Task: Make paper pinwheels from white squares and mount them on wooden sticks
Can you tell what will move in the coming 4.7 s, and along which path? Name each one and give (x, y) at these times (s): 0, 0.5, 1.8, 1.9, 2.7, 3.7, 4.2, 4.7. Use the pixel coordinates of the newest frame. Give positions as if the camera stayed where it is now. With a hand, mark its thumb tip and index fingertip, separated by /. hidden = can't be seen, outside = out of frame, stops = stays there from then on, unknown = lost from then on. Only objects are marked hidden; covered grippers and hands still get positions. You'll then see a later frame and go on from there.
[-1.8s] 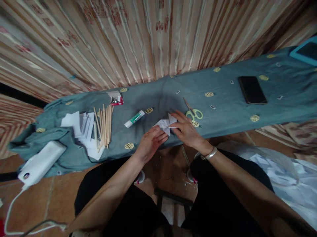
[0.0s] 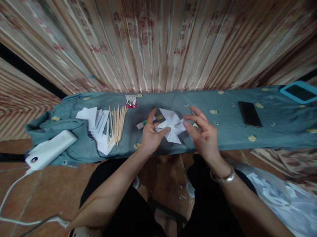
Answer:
white paper pinwheel: (171, 126) (174, 128) (176, 135) (176, 135) (176, 135) (174, 129) (172, 127) (174, 130)
left hand: (172, 128)/(156, 110) (174, 134)/(164, 109) (176, 138)/(169, 114) (177, 138)/(169, 114) (179, 138)/(169, 114) (174, 130)/(164, 114) (173, 127)/(164, 115) (174, 130)/(165, 116)
right hand: (183, 124)/(182, 120) (182, 131)/(176, 126) (177, 135)/(176, 134) (177, 135)/(177, 135) (177, 135)/(178, 136) (188, 125)/(193, 110) (182, 126)/(179, 121) (176, 131)/(179, 123)

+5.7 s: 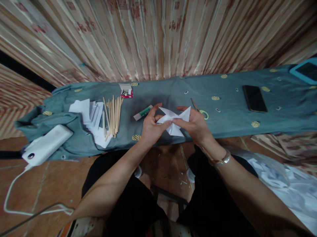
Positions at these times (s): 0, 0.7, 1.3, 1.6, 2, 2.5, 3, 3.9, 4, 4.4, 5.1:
white paper pinwheel: (173, 120) (172, 121) (165, 120) (162, 121) (162, 123) (159, 123) (107, 101) (83, 93) (83, 93) (83, 93) (133, 99)
left hand: (174, 121)/(163, 105) (172, 122)/(162, 106) (166, 122)/(158, 108) (163, 123)/(156, 108) (162, 125)/(155, 108) (159, 124)/(152, 109) (108, 102)/(99, 97) (81, 93)/(72, 87) (83, 94)/(73, 87) (84, 94)/(76, 90) (133, 100)/(125, 91)
right hand: (172, 119)/(177, 110) (169, 121)/(174, 111) (165, 115)/(170, 105) (162, 114)/(165, 108) (162, 113)/(163, 109) (167, 105)/(167, 105) (152, 103)/(152, 102) (123, 93)/(124, 95) (123, 93)/(124, 95) (124, 90)/(124, 92) (168, 120)/(166, 121)

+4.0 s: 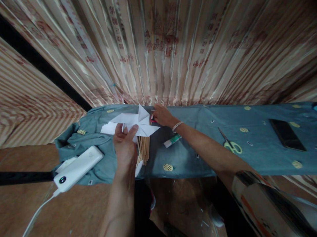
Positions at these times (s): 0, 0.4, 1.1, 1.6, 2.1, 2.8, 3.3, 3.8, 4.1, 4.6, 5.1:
white paper pinwheel: (138, 123) (139, 123) (179, 130) (189, 128) (189, 129) (193, 130) (197, 130) (196, 131) (197, 133) (201, 135) (211, 136)
left hand: (140, 124)/(130, 117) (141, 125)/(132, 119) (181, 132)/(170, 121) (191, 131)/(181, 120) (190, 131)/(181, 121) (195, 131)/(185, 123) (200, 132)/(191, 124) (199, 133)/(189, 124) (200, 135)/(189, 124) (203, 136)/(193, 127) (213, 139)/(202, 126)
right hand: (155, 117)/(153, 118) (157, 114)/(155, 116) (201, 149)/(199, 150) (200, 149)/(197, 148) (203, 149)/(200, 153) unknown

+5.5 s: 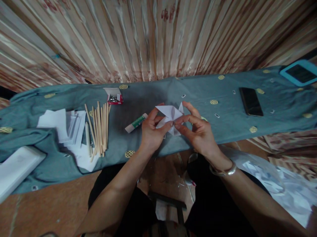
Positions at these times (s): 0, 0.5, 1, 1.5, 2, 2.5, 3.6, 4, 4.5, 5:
left hand: (174, 123)/(165, 106) (173, 123)/(165, 106) (172, 124)/(165, 105) (172, 126)/(167, 104) (174, 126)/(168, 105) (175, 126)/(169, 106) (173, 126)/(171, 115) (172, 126)/(170, 122) (173, 127)/(172, 123) (173, 127)/(174, 124)
right hand: (176, 126)/(176, 125) (175, 126)/(175, 125) (174, 126)/(175, 125) (174, 126)/(174, 128) (175, 126)/(176, 129) (175, 126)/(177, 118) (173, 127)/(179, 112) stops

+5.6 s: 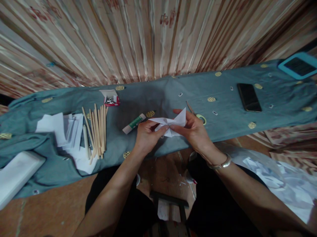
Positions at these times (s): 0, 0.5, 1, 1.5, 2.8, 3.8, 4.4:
white paper pinwheel: (169, 124) (169, 125) (169, 125) (169, 125) (167, 125) (164, 128) (166, 126)
left hand: (170, 127)/(168, 124) (169, 128)/(169, 124) (169, 128)/(168, 125) (169, 128)/(168, 126) (165, 127)/(165, 123) (165, 131)/(164, 125) (160, 131)/(156, 121)
right hand: (169, 126)/(173, 113) (169, 127)/(173, 115) (169, 127)/(173, 118) (169, 127)/(173, 119) (167, 126)/(171, 116) (162, 130)/(166, 120) (165, 125)/(168, 116)

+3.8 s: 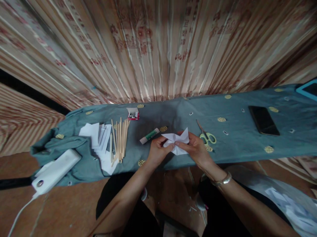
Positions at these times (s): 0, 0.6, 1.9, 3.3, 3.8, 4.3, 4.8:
white paper pinwheel: (176, 142) (178, 140) (180, 137) (202, 149) (201, 149) (202, 150) (193, 137)
wooden stick: hidden hidden (123, 137) (196, 144) (197, 144) (197, 144) (173, 164)
left hand: (177, 145)/(176, 139) (172, 144)/(170, 135) (125, 128)/(126, 129) (191, 156)/(189, 157) (192, 157)/(190, 155) (191, 156)/(188, 156) (188, 153)/(183, 153)
right hand: (175, 143)/(178, 135) (177, 139)/(179, 132) (180, 138)/(183, 130) (212, 148)/(221, 128) (211, 148)/(217, 130) (209, 150)/(214, 133) (194, 139)/(192, 135)

